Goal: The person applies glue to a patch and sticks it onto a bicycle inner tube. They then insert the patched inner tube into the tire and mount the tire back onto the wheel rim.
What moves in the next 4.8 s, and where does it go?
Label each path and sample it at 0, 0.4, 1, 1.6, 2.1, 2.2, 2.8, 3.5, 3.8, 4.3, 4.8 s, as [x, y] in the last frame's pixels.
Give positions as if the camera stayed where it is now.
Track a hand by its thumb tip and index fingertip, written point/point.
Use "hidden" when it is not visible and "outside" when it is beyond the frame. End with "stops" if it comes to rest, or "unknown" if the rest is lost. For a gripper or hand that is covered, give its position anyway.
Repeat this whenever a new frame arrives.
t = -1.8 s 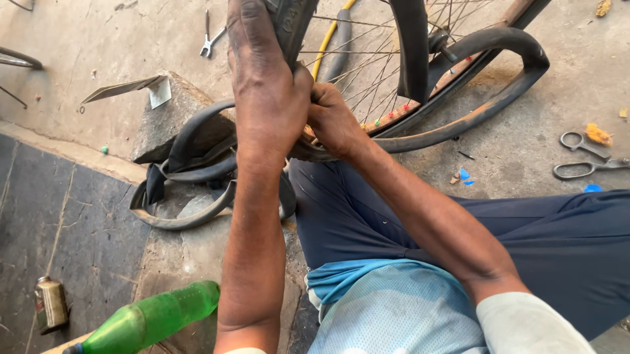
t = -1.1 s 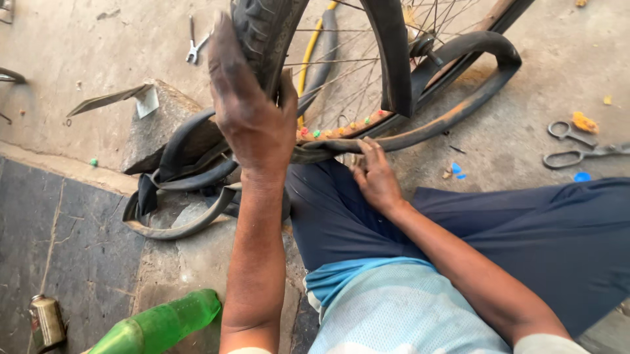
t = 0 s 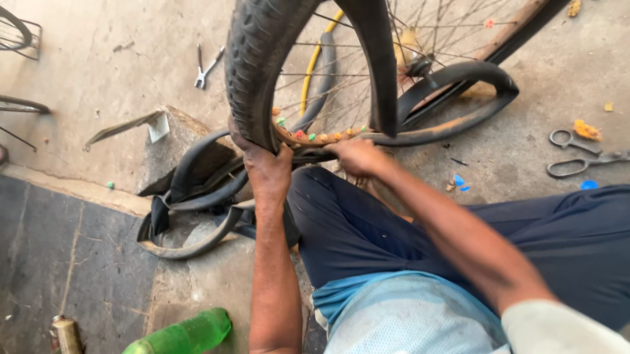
bicycle wheel with knobby tire: [394, 59] [395, 54] [382, 52] [377, 57] [374, 73] [373, 76] [383, 53] [405, 40] [411, 31] [429, 22] outside
black inner tube with brown streak: [477, 116] [475, 123] [468, 121] [460, 130] [458, 135] [457, 138] [468, 130] [478, 127] [483, 126] [504, 116] [526, 65]
left hand: [282, 143]/[226, 113] [289, 123]/[235, 125] [284, 145]/[259, 131] [273, 138]/[266, 143] [279, 148]/[273, 144] [280, 150]/[272, 145] [284, 144]/[274, 137] [291, 137]/[263, 131] [292, 133]/[268, 124] [315, 125]/[268, 98] [353, 104]/[359, 104]
right hand: [342, 156]/[328, 147] [308, 152]/[302, 138] [294, 139]/[302, 125] [300, 133]/[295, 126] [301, 142]/[298, 137] [300, 143]/[299, 138] [304, 129]/[304, 122] [311, 132]/[309, 120] [312, 127]/[310, 118] [320, 117]/[319, 106] [391, 55]/[389, 47]

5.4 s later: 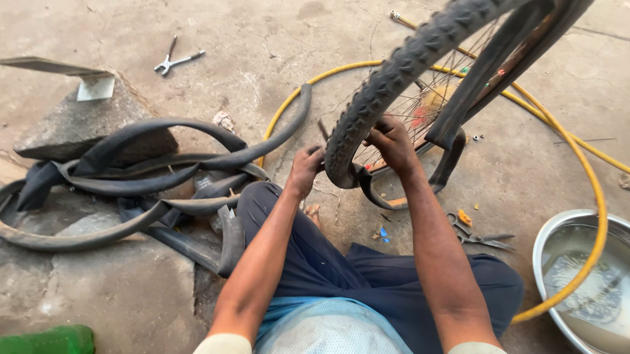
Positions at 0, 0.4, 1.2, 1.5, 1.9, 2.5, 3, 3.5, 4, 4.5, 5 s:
bicycle wheel with knobby tire: [443, 88] [421, 103] [402, 103] [414, 109] [423, 112] [412, 125] [390, 106] [379, 118] [407, 111] [409, 118] [404, 118]
black inner tube with brown streak: [453, 157] [453, 164] [460, 186] [459, 187] [462, 191] [446, 199] [429, 198] [448, 194] [444, 169] [435, 196] [448, 214]
left hand: [328, 144]/[335, 146] [345, 163]/[322, 152] [329, 162]/[310, 133] [334, 169]/[320, 132] [338, 167]/[321, 128] [312, 151]/[304, 128] [305, 116]/[261, 97] [313, 129]/[284, 101] [311, 143]/[285, 100] [304, 148]/[282, 106] [300, 147]/[279, 106]
right hand: [361, 129]/[359, 126] [348, 128]/[346, 119] [321, 128]/[323, 119] [318, 126]/[318, 115] [326, 129]/[324, 115] [330, 170]/[343, 149] [333, 226]/[344, 207] [330, 219]/[360, 194] [346, 173]/[346, 160] [337, 171]/[335, 172] [310, 182]/[309, 161]

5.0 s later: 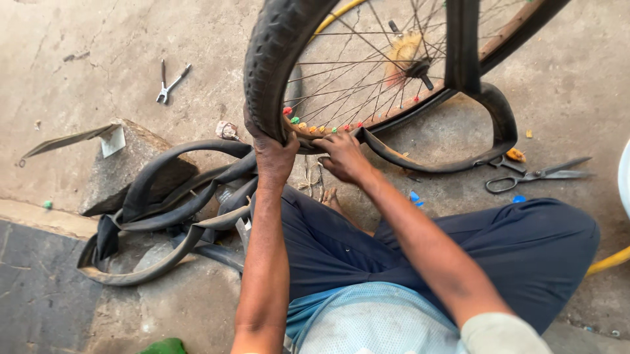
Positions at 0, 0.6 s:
bicycle wheel with knobby tire: [394, 61] [360, 61]
left hand: [291, 135]/[251, 103] [274, 127]/[231, 127]
right hand: [321, 163]/[313, 141] [342, 183]/[339, 165]

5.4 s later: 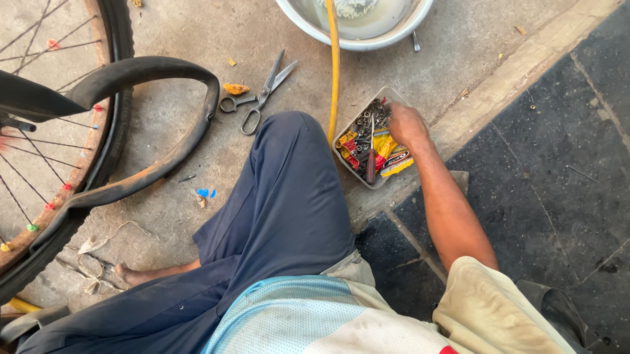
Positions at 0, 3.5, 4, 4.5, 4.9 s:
bicycle wheel with knobby tire: hidden hidden [1, 114] outside outside
black inner tube with brown streak: hidden hidden [182, 101] [177, 100] [146, 111]
right hand: [388, 115]/[385, 104] [381, 104]/[382, 99] [393, 107]/[394, 105] [336, 75]/[332, 71] outside

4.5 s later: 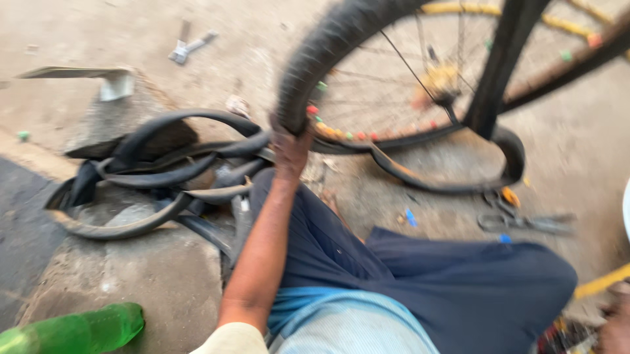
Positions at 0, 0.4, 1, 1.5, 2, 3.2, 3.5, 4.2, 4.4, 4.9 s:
bicycle wheel with knobby tire: [433, 84] [446, 71] [458, 60] [479, 57] [480, 59] [492, 58] [493, 59] [500, 61] [501, 62] [496, 67]
black inner tube with brown streak: [497, 180] [503, 175] [511, 152] [519, 160] [519, 160] [523, 160] [523, 164] [528, 163] [529, 168] [533, 166]
left hand: [312, 118]/[287, 107] [323, 114]/[304, 97] [339, 107]/[313, 89] [356, 108]/[323, 85] [354, 108]/[325, 86] [358, 109]/[329, 84] [360, 110]/[329, 86] [359, 110]/[330, 88] [360, 111]/[330, 88] [354, 113]/[329, 90]
right hand: [605, 288]/[601, 281] [377, 119]/[373, 116] [356, 85]/[353, 81] [362, 85]/[356, 78] [360, 88]/[355, 85] [363, 92]/[357, 82] [362, 89]/[356, 82] [365, 93]/[358, 90] [368, 95]/[363, 90] [413, 80]/[359, 78]

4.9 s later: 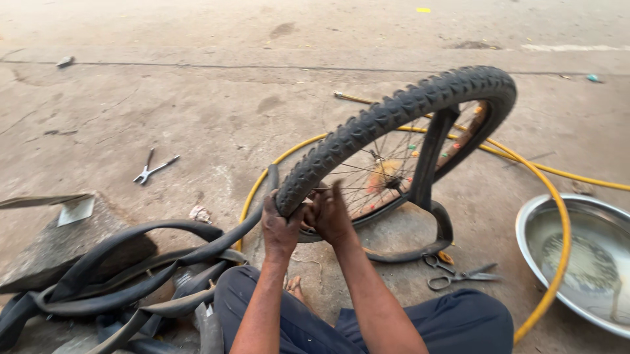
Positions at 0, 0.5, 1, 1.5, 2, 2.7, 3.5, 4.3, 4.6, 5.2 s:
bicycle wheel with knobby tire: [396, 162] [385, 164] [387, 167] [398, 171] [398, 164] [402, 160] [402, 162] [388, 156] [369, 172] [357, 188]
black inner tube with brown streak: [443, 226] [447, 232] [447, 234] [453, 237] [453, 231] [446, 225] [445, 226] [404, 213] [403, 225] [396, 229]
left hand: [303, 206]/[281, 190] [297, 209]/[276, 196] [269, 199]/[285, 192] [300, 205]/[303, 203] [303, 202]/[308, 199] [302, 204]/[310, 194] [298, 207]/[308, 201] [305, 196]/[281, 181] [294, 194]/[260, 176] [275, 232]/[247, 212]
right hand: [343, 176]/[304, 179] [313, 187]/[297, 189] [318, 184]/[305, 183] [327, 192]/[317, 195] [333, 181]/[312, 190] [342, 182]/[318, 191] [330, 185]/[311, 196] [349, 135]/[327, 138] [337, 228]/[339, 222] [312, 241]/[312, 236]

